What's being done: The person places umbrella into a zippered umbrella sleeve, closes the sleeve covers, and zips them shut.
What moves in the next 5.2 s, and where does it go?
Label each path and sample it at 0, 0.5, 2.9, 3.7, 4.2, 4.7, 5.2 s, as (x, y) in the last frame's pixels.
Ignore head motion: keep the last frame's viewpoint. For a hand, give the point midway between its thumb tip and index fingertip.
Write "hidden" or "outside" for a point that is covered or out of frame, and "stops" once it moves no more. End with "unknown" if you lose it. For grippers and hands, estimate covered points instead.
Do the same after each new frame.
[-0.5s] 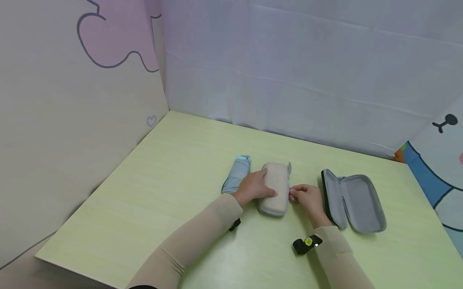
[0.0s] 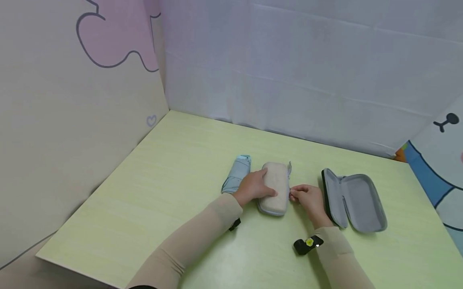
right hand: (290, 191) (290, 191) (289, 196) (289, 197) (289, 199) stops

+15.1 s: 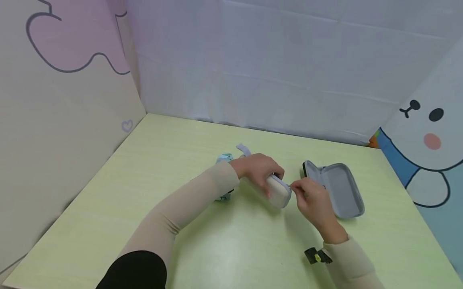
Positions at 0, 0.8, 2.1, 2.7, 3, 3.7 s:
left hand: (273, 190) (270, 187) (267, 182) (267, 178) (269, 176) unknown

